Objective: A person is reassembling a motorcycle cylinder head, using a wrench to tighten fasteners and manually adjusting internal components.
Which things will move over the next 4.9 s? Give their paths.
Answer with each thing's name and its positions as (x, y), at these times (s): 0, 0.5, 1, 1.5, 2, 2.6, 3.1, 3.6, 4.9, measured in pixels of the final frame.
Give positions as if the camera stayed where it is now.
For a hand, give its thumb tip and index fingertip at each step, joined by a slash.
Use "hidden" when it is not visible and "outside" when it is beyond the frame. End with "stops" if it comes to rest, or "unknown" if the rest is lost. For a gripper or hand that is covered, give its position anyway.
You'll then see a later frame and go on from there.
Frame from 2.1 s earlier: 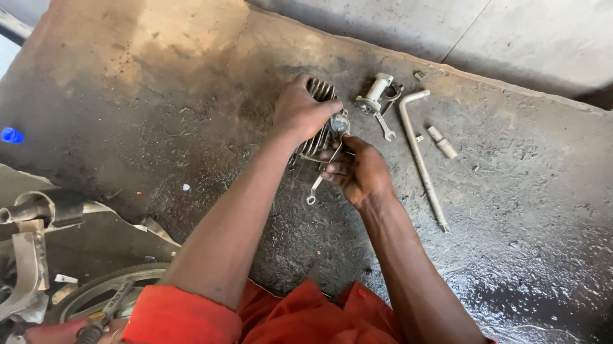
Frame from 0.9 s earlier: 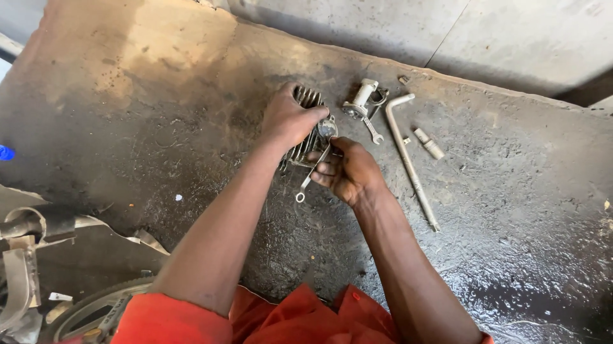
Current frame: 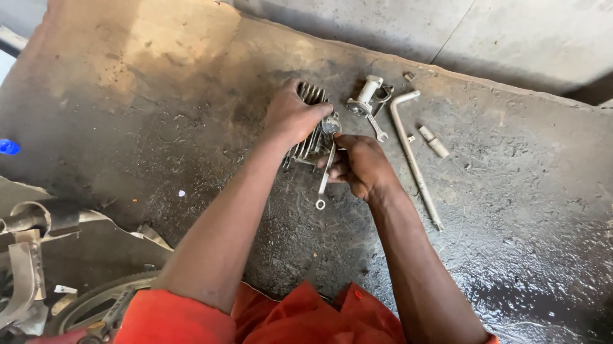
small ring wrench: (328, 172) (354, 133) (334, 175) (356, 139) (332, 176) (353, 144) (335, 174) hidden (327, 176)
right hand: (340, 137)/(330, 150) (337, 140)/(336, 135) (335, 136)/(326, 149) (335, 140)/(339, 139) (340, 139)/(329, 153) (336, 144)/(336, 140) (338, 135)/(329, 149) (339, 139)/(336, 147) (338, 135)/(330, 146)

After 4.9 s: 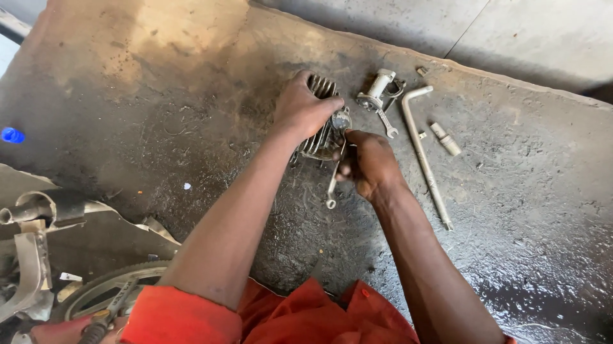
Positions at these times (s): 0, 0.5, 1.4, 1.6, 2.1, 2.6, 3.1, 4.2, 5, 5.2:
small ring wrench: (336, 172) (346, 169) (363, 162) (343, 171) (365, 130) (343, 171) (364, 126) (363, 162) (368, 132) (354, 168)
right hand: (349, 130)/(340, 141) (352, 134)/(349, 140) (349, 134)/(347, 141) (349, 132)/(339, 143) (347, 131)/(351, 125) (346, 132)/(338, 144) (349, 133)/(352, 127) (350, 131)/(349, 142) (345, 133)/(349, 131) (348, 135)/(341, 150)

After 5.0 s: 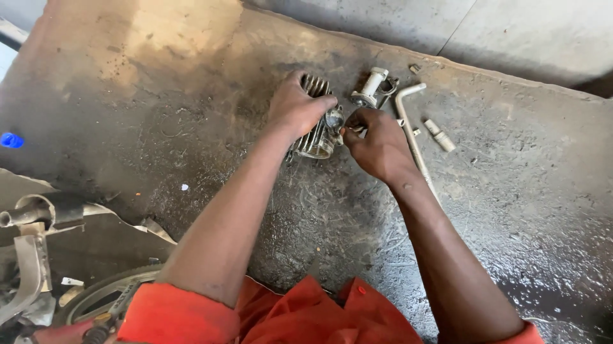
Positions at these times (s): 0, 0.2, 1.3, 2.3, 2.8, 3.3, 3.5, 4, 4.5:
small ring wrench: (361, 130) (348, 166) (332, 165) (339, 168) (355, 159) (354, 156) (357, 126) (352, 160) (340, 166)
right hand: (339, 131)/(343, 129) (341, 133)/(334, 148) (341, 128)/(333, 140) (339, 126)/(335, 143) (338, 135)/(337, 146) (342, 129)/(343, 144) (343, 135)/(345, 128) (343, 136)/(340, 149) (341, 126)/(334, 142)

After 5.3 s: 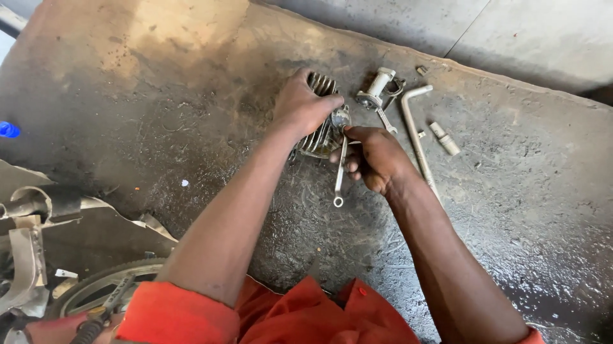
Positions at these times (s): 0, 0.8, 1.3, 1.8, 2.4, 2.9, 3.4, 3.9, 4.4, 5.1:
small ring wrench: (341, 167) (346, 170) (369, 128) (368, 131) (349, 168) (365, 150) (369, 163) (352, 169) (355, 169) hidden

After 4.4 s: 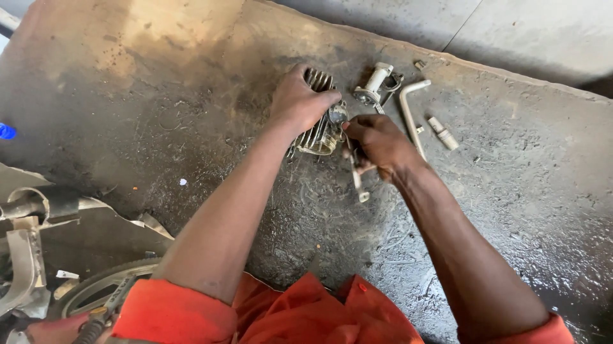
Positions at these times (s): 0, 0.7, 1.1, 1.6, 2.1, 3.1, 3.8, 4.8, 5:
small ring wrench: (353, 165) hidden hidden hidden hidden (382, 128) (379, 124) (351, 135) (353, 142)
small rounded metal valve cover: (337, 115) (338, 114) (340, 115) (340, 114) (341, 115) (385, 114) (368, 113) stops
left hand: (339, 101)/(318, 78) (346, 99)/(322, 81) (343, 97)/(319, 81) (342, 98)/(322, 85) (344, 99)/(324, 84) (345, 100)/(323, 84) (345, 99)/(322, 81) (335, 97)/(304, 75) (337, 95)/(306, 72)
right hand: (347, 127)/(342, 135) (334, 125)/(341, 133) (339, 135)/(338, 128) (340, 134)/(340, 127) (337, 139)/(336, 130) (394, 109)/(391, 109) (396, 105)/(393, 100) (361, 152)/(347, 136) (356, 139)/(344, 149)

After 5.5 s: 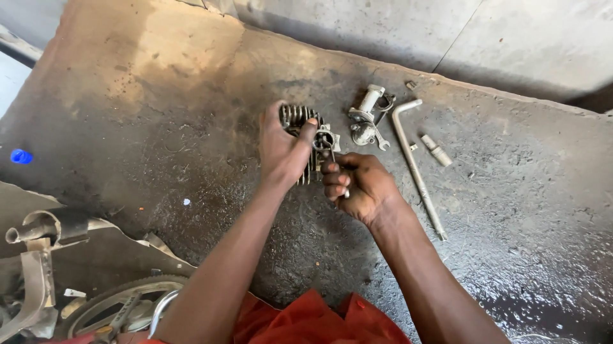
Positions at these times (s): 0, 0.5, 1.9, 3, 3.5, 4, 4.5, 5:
finned metal cylinder head: (302, 142) (297, 147) (304, 159) (305, 135) (317, 128) (305, 125) (295, 128) (305, 132)
small ring wrench: (336, 167) (328, 173) (328, 151) hidden (348, 119) (337, 111) (322, 118) (341, 120)
left hand: (314, 123)/(287, 105) (306, 136)/(282, 107) (327, 138)/(310, 136) (329, 114)/(294, 82) (351, 110)/(324, 89) (335, 108)/(310, 87) (314, 116)/(307, 95) (326, 114)/(314, 93)
right hand: (339, 159)/(329, 159) (330, 153)/(315, 158) (329, 157)/(335, 179) (323, 141)/(326, 157) (336, 131)/(348, 152) (335, 121)/(355, 139) (315, 119)/(341, 133) (320, 121)/(353, 133)

